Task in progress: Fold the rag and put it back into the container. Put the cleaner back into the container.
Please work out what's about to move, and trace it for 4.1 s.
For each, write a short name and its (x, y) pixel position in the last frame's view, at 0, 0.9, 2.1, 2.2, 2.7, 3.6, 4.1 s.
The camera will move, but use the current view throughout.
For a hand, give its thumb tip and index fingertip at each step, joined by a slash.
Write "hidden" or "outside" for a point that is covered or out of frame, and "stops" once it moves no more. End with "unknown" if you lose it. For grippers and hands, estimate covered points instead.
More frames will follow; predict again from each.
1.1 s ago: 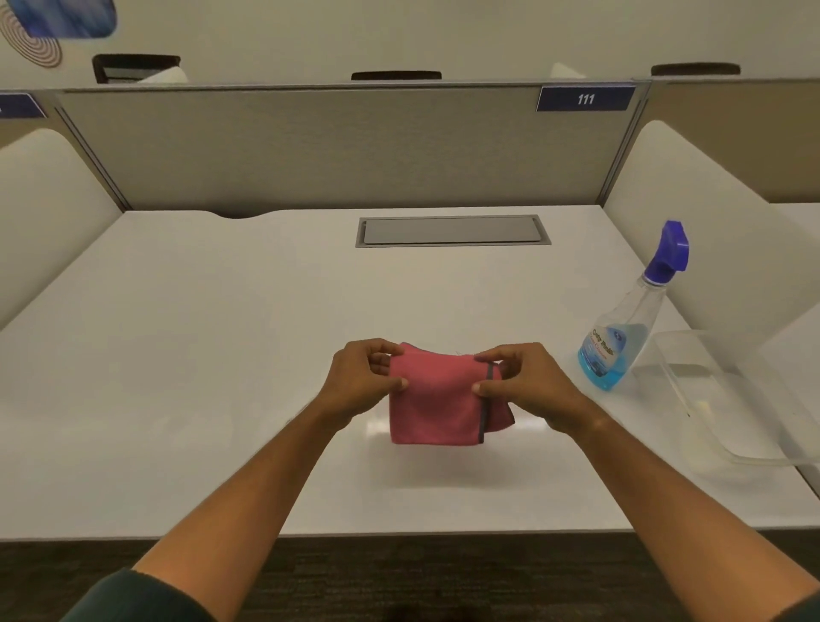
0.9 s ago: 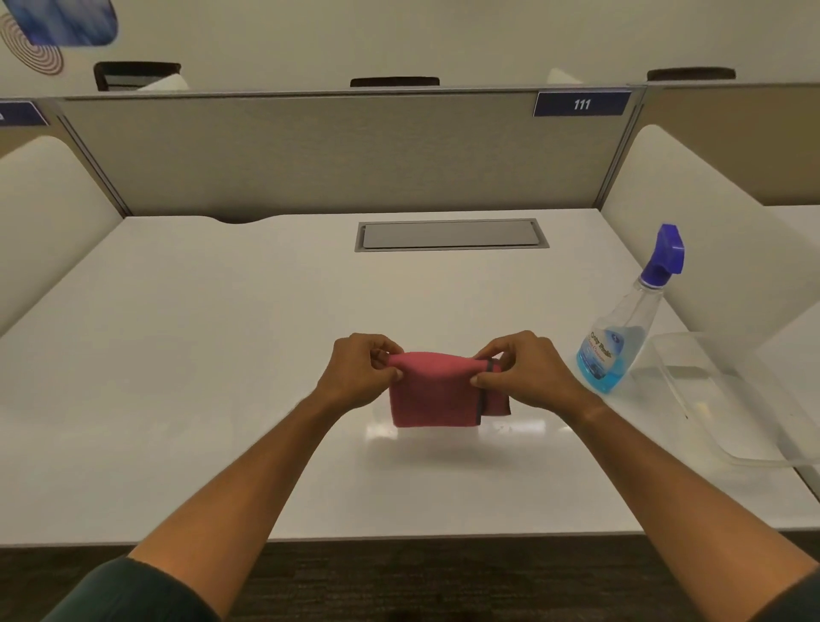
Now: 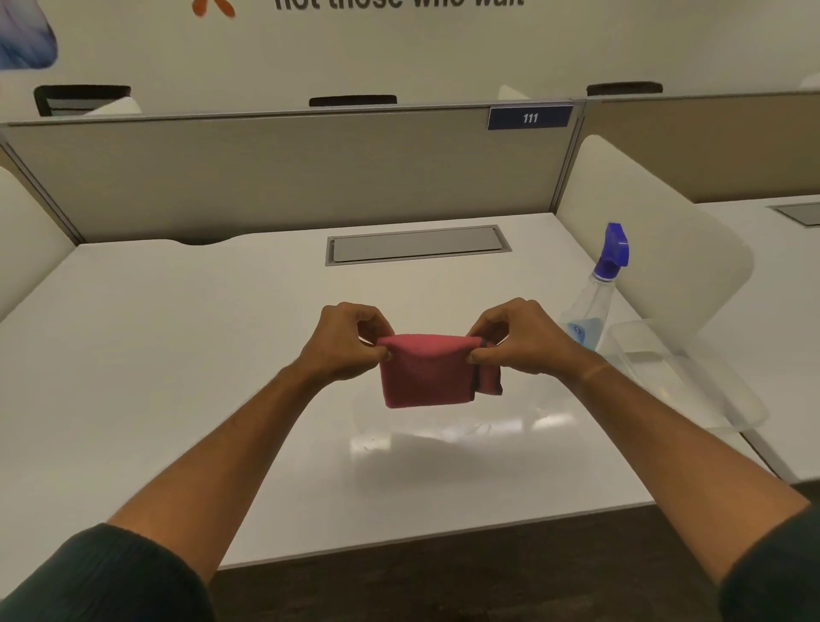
pink rag: (436, 369) (621, 394) (719, 405) (717, 407) (710, 411) (705, 398) (705, 398)
left hand: (391, 354)/(394, 340) (577, 371)/(576, 356) (681, 396)/(688, 386) (682, 401)/(687, 390) (688, 410)/(682, 388) (693, 413)/(666, 331) (616, 371)/(573, 308)
right hand: (467, 353)/(469, 341) (665, 393)/(666, 379) (756, 402)/(743, 393) (754, 405)/(741, 395) (745, 419)/(724, 392) (679, 387)/(699, 325) (625, 368)/(648, 311)

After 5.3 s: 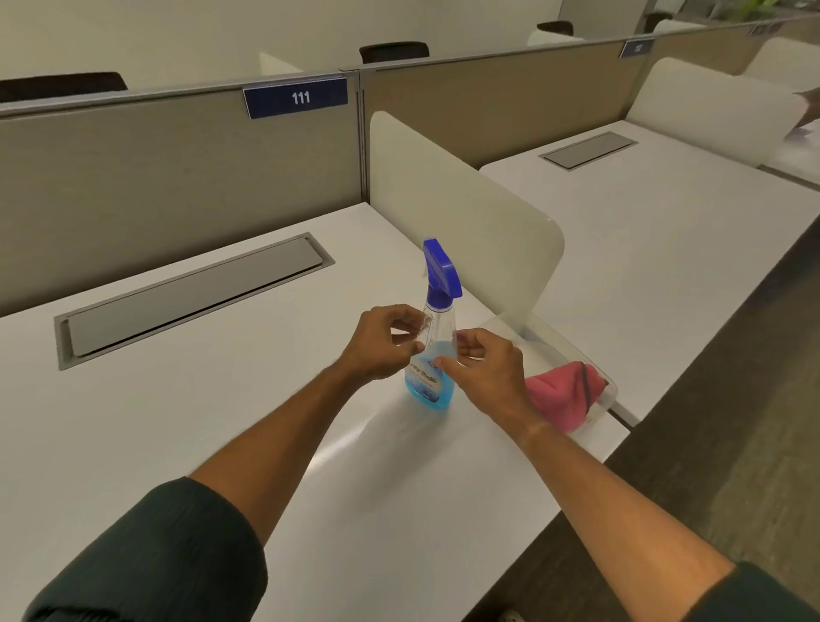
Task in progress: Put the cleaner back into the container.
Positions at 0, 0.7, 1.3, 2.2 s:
blue cleaner spray bottle: (436, 339) (451, 322) (516, 271) (518, 308)
left hand: (428, 346)/(426, 320) (445, 329)/(437, 305) (518, 282)/(498, 265) (521, 313)/(504, 306)
right hand: (433, 357)/(452, 338) (462, 336)/(471, 313) (535, 285)/(527, 260) (527, 315)/(513, 295)

